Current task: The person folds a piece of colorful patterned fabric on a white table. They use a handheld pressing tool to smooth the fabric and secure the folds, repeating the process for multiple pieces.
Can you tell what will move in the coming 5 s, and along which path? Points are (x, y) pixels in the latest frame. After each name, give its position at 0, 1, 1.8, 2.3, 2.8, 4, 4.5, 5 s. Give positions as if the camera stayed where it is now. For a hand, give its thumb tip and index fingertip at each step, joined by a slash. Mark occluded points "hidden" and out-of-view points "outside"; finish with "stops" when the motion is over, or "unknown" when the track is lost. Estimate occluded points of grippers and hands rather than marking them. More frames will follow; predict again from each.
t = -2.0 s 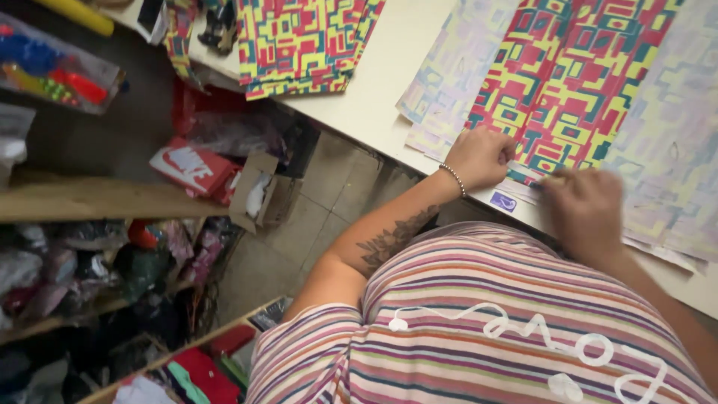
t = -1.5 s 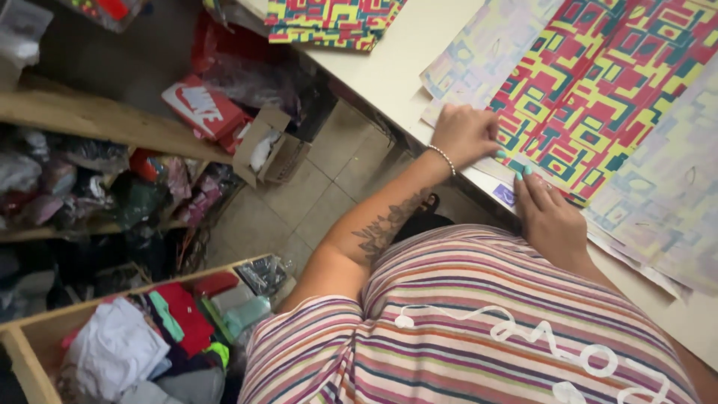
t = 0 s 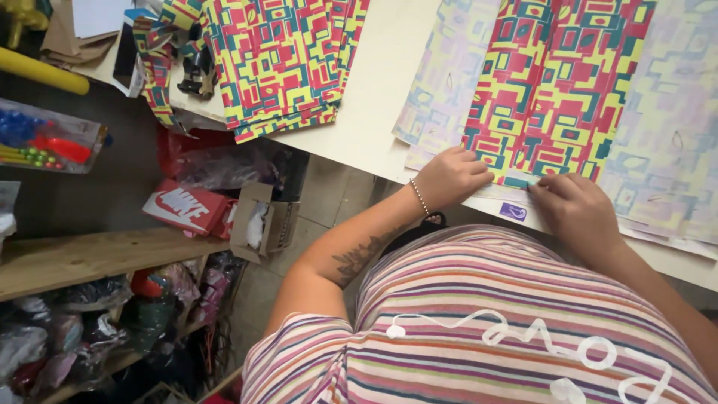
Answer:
red, yellow and teal patterned sheet: (555, 84) (551, 87) (555, 90) (555, 87) (557, 83) (542, 71) stops
black stapler: hidden hidden hidden hidden hidden hidden (671, 167) (589, 191)
left hand: (491, 177)/(482, 179) (511, 166)/(491, 169) (488, 161)/(479, 151) (464, 161)/(470, 156) (484, 192)/(504, 174) (497, 172)/(491, 176) (504, 175)/(507, 175) (515, 176)/(518, 175)
right hand: (534, 198)/(531, 188) (567, 179)/(585, 187) (520, 203)/(514, 183) (526, 209)/(517, 183) (526, 210)/(516, 187) unknown

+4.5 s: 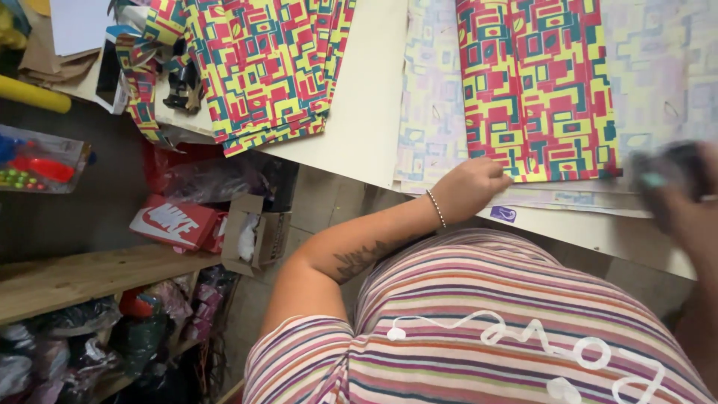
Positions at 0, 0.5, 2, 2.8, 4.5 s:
red, yellow and teal patterned sheet: (535, 81) (539, 79) (536, 69) (525, 63) (552, 59)
black stapler: (666, 171) (587, 196) (577, 170) (600, 137) (459, 136)
left hand: (503, 183)/(505, 182) (514, 184)/(518, 183) (536, 183)/(533, 186) (518, 183)/(527, 168) (529, 225)/(533, 194)
right hand: (630, 186)/(645, 163) (576, 210)/(598, 170) (576, 141)/(609, 118) (598, 155)/(617, 120) (476, 147)/(460, 116)

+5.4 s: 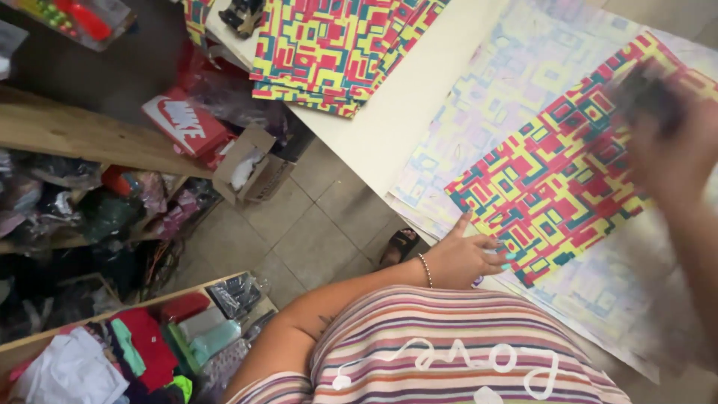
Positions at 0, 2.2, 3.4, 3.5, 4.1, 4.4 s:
red, yellow and teal patterned sheet: (572, 168) (329, 6) (333, 14) stops
red, yellow and teal patterned sheet: (527, 84) (527, 84) (583, 193) (584, 191) (578, 208) (575, 209)
left hand: (484, 278)/(506, 272) (265, 75)/(263, 67) (488, 242)/(492, 229) (491, 228)/(511, 222) (488, 243)/(524, 231) (489, 242)/(524, 228)
right hand: (633, 128)/(645, 113) (589, 298)/(600, 302) (584, 322)/(608, 324) (581, 318)/(613, 317) (572, 319)/(610, 315) (571, 320)/(601, 314)

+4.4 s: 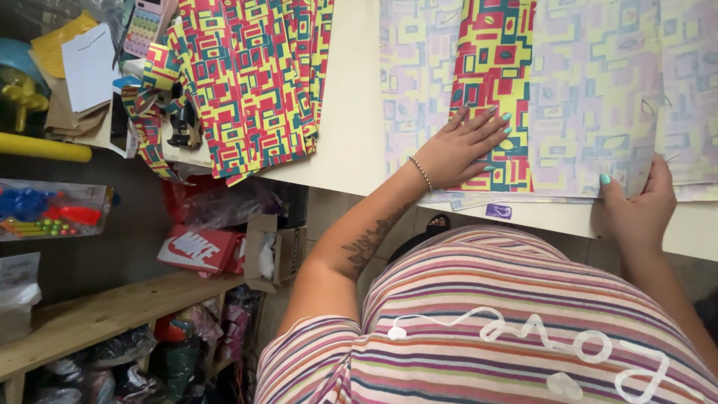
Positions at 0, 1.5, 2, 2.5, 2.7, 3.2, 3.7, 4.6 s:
red, yellow and teal patterned sheet: (547, 92) (519, 86) (518, 87) (519, 85) (517, 86) (515, 89) (520, 81) (533, 81)
left hand: (488, 164)/(508, 132) (490, 169)/(507, 135) (504, 163)/(524, 131) (520, 162)/(528, 131) (535, 170)/(525, 132) (531, 175)/(526, 132) (530, 177)/(524, 134) (530, 166)/(525, 121)
right hand: (609, 180)/(631, 156) (525, 195)/(525, 167) (526, 193)/(519, 165) (518, 208)/(523, 162) (556, 193)/(545, 152) (568, 174)/(556, 136) (572, 56)/(562, 9) (465, 68)/(444, 66)

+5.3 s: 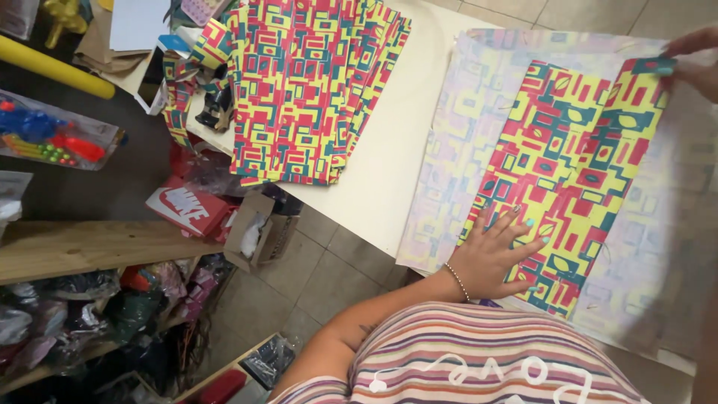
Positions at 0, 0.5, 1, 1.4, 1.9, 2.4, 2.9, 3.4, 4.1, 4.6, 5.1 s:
red, yellow and teal patterned sheet: (563, 183) (563, 184) (559, 185) (561, 182) (557, 196) (554, 193) (552, 193) (543, 204) (560, 216) (568, 251) (560, 313)
left hand: (532, 286)/(544, 242) (532, 290)/(544, 246) (531, 292)/(542, 251) (534, 293)/(544, 252) (533, 302)/(546, 257) (533, 302)/(547, 255) (535, 303)/(547, 252) (531, 286)/(542, 252) (539, 283)/(547, 263) (536, 309)/(547, 309) (483, 282)/(492, 292)
right hand: (654, 61)/(667, 53) (655, 68)/(654, 49) (636, 111)/(654, 89) (543, 278)/(576, 240) (570, 239)/(595, 199) (615, 131)/(635, 89) (572, 195)/(600, 151) (551, 317)/(584, 275) (567, 290)/(573, 285) (619, 345)/(629, 337) (717, 336)/outside

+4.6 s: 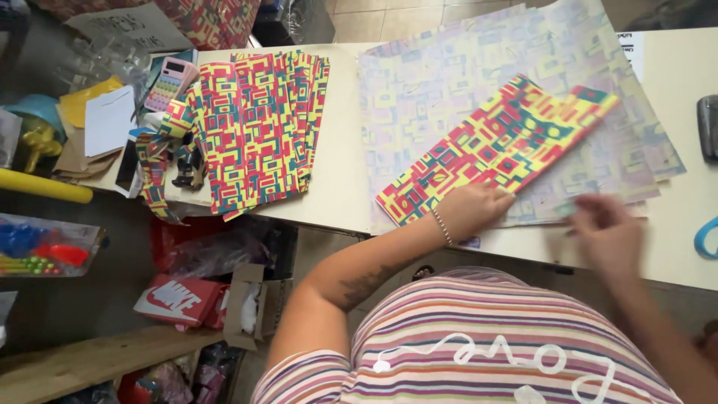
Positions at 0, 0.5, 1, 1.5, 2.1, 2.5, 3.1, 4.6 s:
red, yellow and teal patterned sheet: (499, 151) (512, 194) (462, 130) (504, 152) (486, 159) stops
left hand: (499, 210)/(507, 206) (447, 201)/(456, 203) (455, 219)/(465, 208) (437, 251)/(439, 244) (451, 236)/(449, 235) (448, 246)/(447, 244) (453, 235)/(448, 233) (432, 240)/(459, 233)
right hand: (575, 213)/(578, 202) (641, 178)/(648, 167) (559, 206)/(532, 178) (518, 273)/(519, 254) (531, 247)/(537, 244) (536, 248)/(542, 249) (537, 238)/(544, 238) (513, 272)/(509, 237)

